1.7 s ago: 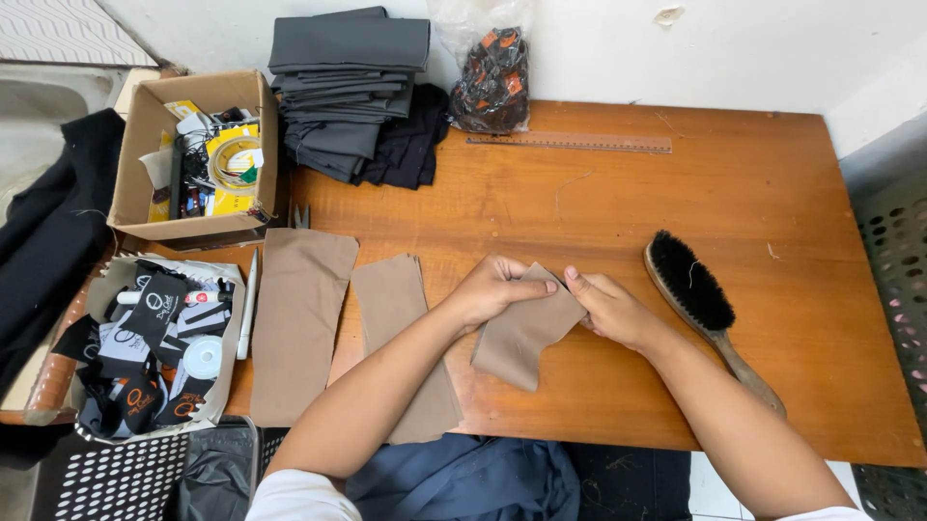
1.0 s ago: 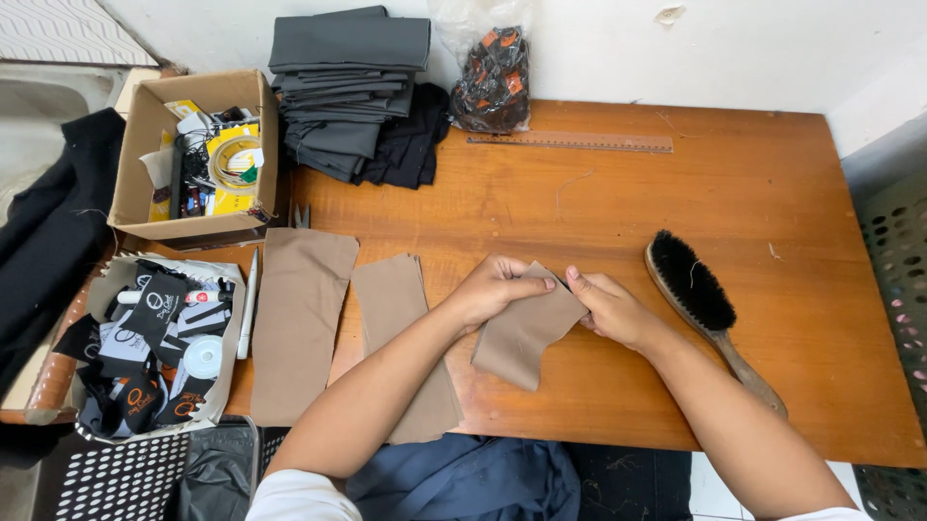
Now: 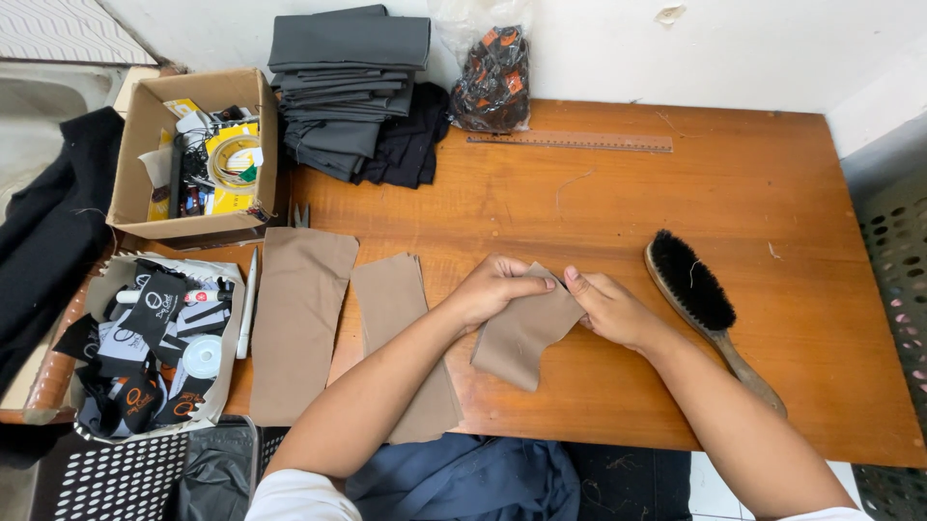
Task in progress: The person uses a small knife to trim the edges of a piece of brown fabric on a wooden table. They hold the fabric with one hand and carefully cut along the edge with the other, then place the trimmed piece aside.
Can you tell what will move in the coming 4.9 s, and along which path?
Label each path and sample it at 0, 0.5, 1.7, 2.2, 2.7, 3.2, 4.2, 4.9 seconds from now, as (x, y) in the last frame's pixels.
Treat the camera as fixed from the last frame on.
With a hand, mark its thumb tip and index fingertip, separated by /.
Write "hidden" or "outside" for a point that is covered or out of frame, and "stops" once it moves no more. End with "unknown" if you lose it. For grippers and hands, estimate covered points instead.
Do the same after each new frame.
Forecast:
small brown fabric piece: (526, 324) (526, 324) (543, 291) (544, 276) (527, 232) (528, 229) (482, 199) (450, 172)
black thread snips: (563, 284) (564, 283) (605, 257) (610, 253) (609, 259) (669, 242) (679, 275) (602, 307)
wooden brush with black bristles: (704, 310) (704, 310) (704, 310) (704, 310) (704, 310) (689, 288) (660, 246) (546, 296)
left hand: (551, 287)/(552, 291) (552, 287)/(553, 288) (510, 228)/(532, 242) (554, 264)/(562, 256) (472, 205)/(501, 205) (478, 209)/(516, 203) (439, 203)/(479, 188) (391, 178)/(428, 154)
right hand: (570, 268)/(563, 317) (571, 266)/(563, 319) (572, 265)/(579, 261) (583, 254)/(582, 248) (571, 269)/(580, 262) (641, 235)/(655, 256) (660, 255)/(669, 269) (558, 316)/(589, 324)

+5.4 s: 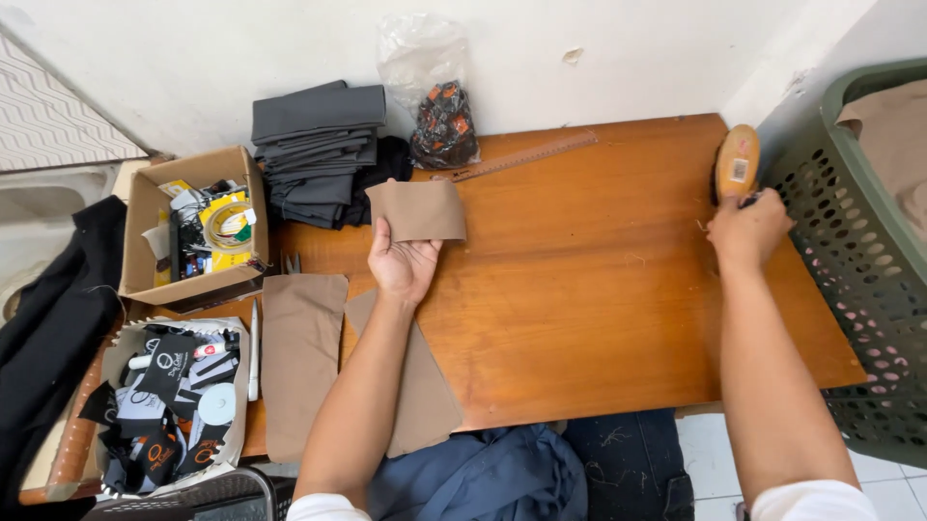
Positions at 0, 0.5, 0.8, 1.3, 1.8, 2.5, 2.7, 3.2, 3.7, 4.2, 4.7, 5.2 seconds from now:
small brown fabric piece: (420, 210) (434, 215) (443, 220) (476, 250) (469, 224) (528, 299) (534, 289) (478, 236) (478, 232) (477, 228) stops
black thread snips: (749, 201) (747, 259) (751, 256) (654, 248) (581, 210) (584, 204) (581, 202) (563, 228) (571, 222) (568, 224) (564, 226) (573, 221)
wooden brush with black bristles: (734, 185) (689, 256) (723, 241) (681, 229) stops
left hand: (380, 216)/(389, 185) (396, 217)/(407, 186) (404, 217)/(424, 190) (448, 226)/(481, 205) (411, 218)/(442, 202) (463, 275)/(497, 302) (538, 299)/(544, 292) (500, 261)/(485, 225) (503, 263)/(482, 219) (505, 269)/(486, 229) (505, 273)/(487, 233) (495, 270)/(478, 234)
right hand: (735, 196)/(742, 208) (707, 261)/(737, 268) (729, 256)/(751, 271) (627, 243)/(661, 255) (543, 226)/(577, 222) (556, 232)/(581, 219) (551, 200)/(564, 214) (525, 246)/(558, 245) (531, 235)/(564, 239) (534, 233)/(560, 240) (538, 226)/(557, 238) (530, 237)/(566, 238)

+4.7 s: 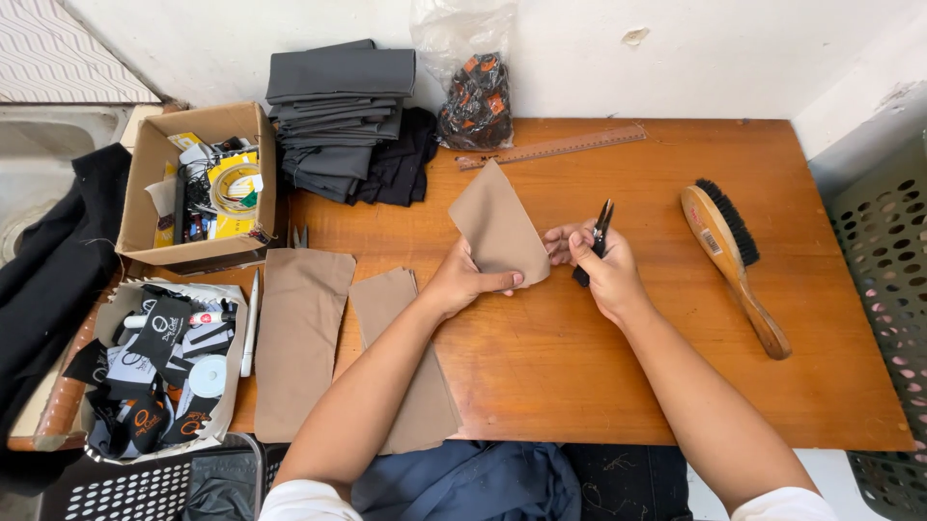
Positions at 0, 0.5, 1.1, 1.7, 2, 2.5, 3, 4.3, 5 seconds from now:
small brown fabric piece: (500, 226) (495, 223) (488, 220) (489, 222) (489, 222) (497, 226) (498, 225) (520, 249) (515, 255)
black thread snips: (598, 236) (609, 232) (586, 243) (596, 239) (605, 234) (586, 243) (664, 221) (599, 244) (617, 233)
left hand: (524, 280)/(510, 233) (514, 274)/(500, 232) (531, 271)/(503, 219) (525, 276)/(498, 225) (528, 279)/(502, 228) (528, 284)/(508, 232) (528, 284)/(505, 229) (546, 316)/(543, 242) (521, 244)/(526, 250)
right hand: (568, 232)/(588, 248) (558, 243)/(598, 250) (548, 254)/(580, 259) (553, 247)/(584, 254) (559, 238)/(592, 251) (540, 252)/(579, 260) (622, 212)/(646, 234) (547, 249)/(588, 263) (566, 236)/(602, 252)

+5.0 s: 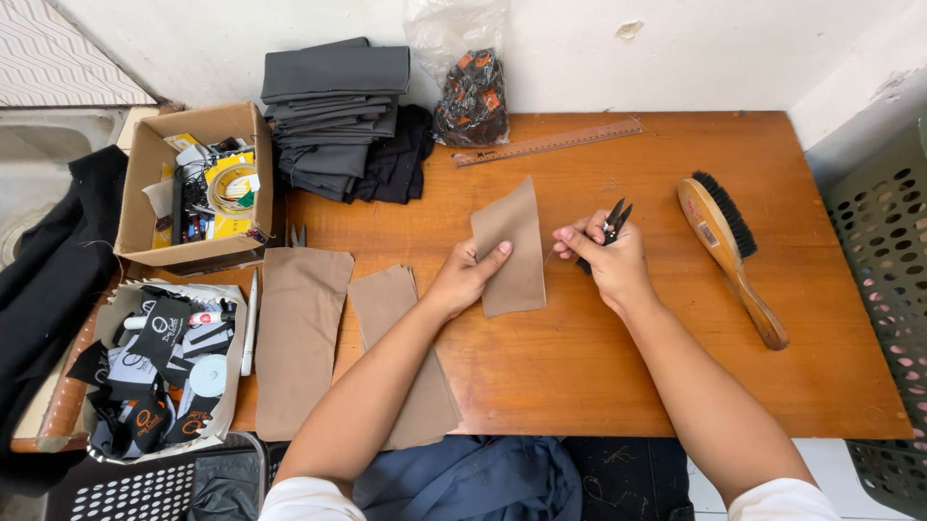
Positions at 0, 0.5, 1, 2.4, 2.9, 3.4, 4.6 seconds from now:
small brown fabric piece: (511, 249) (491, 236) (518, 249) (515, 246) (496, 234) (531, 273) (491, 242)
black thread snips: (613, 226) (681, 215) (599, 234) (616, 224) (681, 213) (618, 228) (685, 212)
left hand: (517, 238)/(522, 244) (501, 223)/(505, 215) (530, 265)/(537, 249) (526, 256)/(537, 228) (503, 241)/(513, 216) (535, 301)/(542, 241) (483, 215)/(488, 209)
right hand: (562, 230)/(598, 245) (649, 197)/(668, 219) (550, 241)/(590, 250) (564, 227)/(603, 241) (642, 195)/(663, 221) (569, 227)/(606, 245) (656, 194)/(667, 214)

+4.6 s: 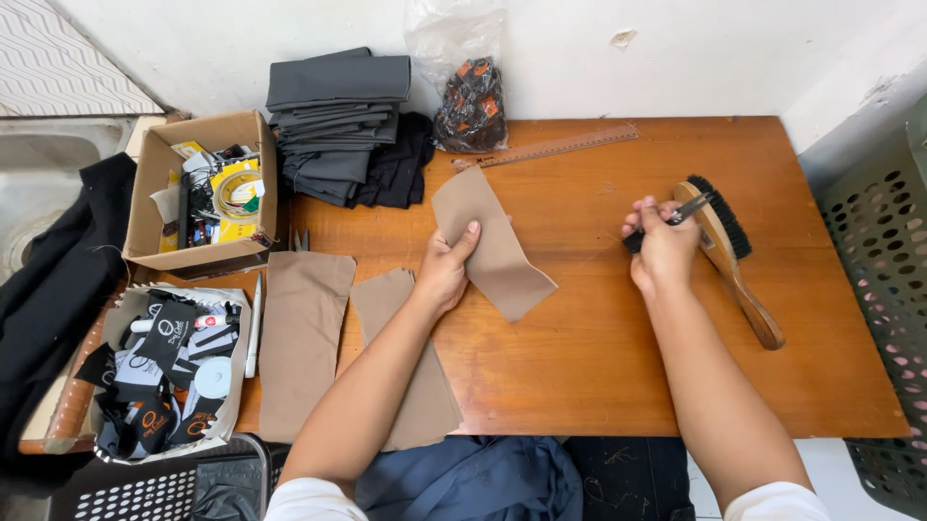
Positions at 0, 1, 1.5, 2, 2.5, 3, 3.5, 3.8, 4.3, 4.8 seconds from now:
small brown fabric piece: (490, 245) (526, 269) (528, 274) (528, 276) (533, 292) (534, 304) (535, 309) (536, 308) (528, 276) (479, 233)
black thread snips: (679, 214) (623, 225) (614, 229) (615, 228) (639, 218) (596, 237) (595, 236) (608, 230) (699, 213) (570, 263)
left hand: (482, 218)/(486, 212) (538, 265)/(544, 244) (537, 273)/(543, 250) (530, 281)/(534, 270) (535, 288)/(539, 288) (531, 282)/(544, 291) (534, 288)/(546, 299) (536, 289)/(548, 300) (507, 256)/(524, 245) (430, 204)/(486, 190)
right hand: (651, 197)/(662, 216) (574, 222)/(608, 241) (563, 230)/(601, 248) (567, 225)/(601, 246) (599, 205)/(625, 231) (549, 245)/(591, 256) (545, 251)/(590, 256) (558, 239)/(603, 249) (657, 198)/(684, 217) (530, 285)/(574, 283)

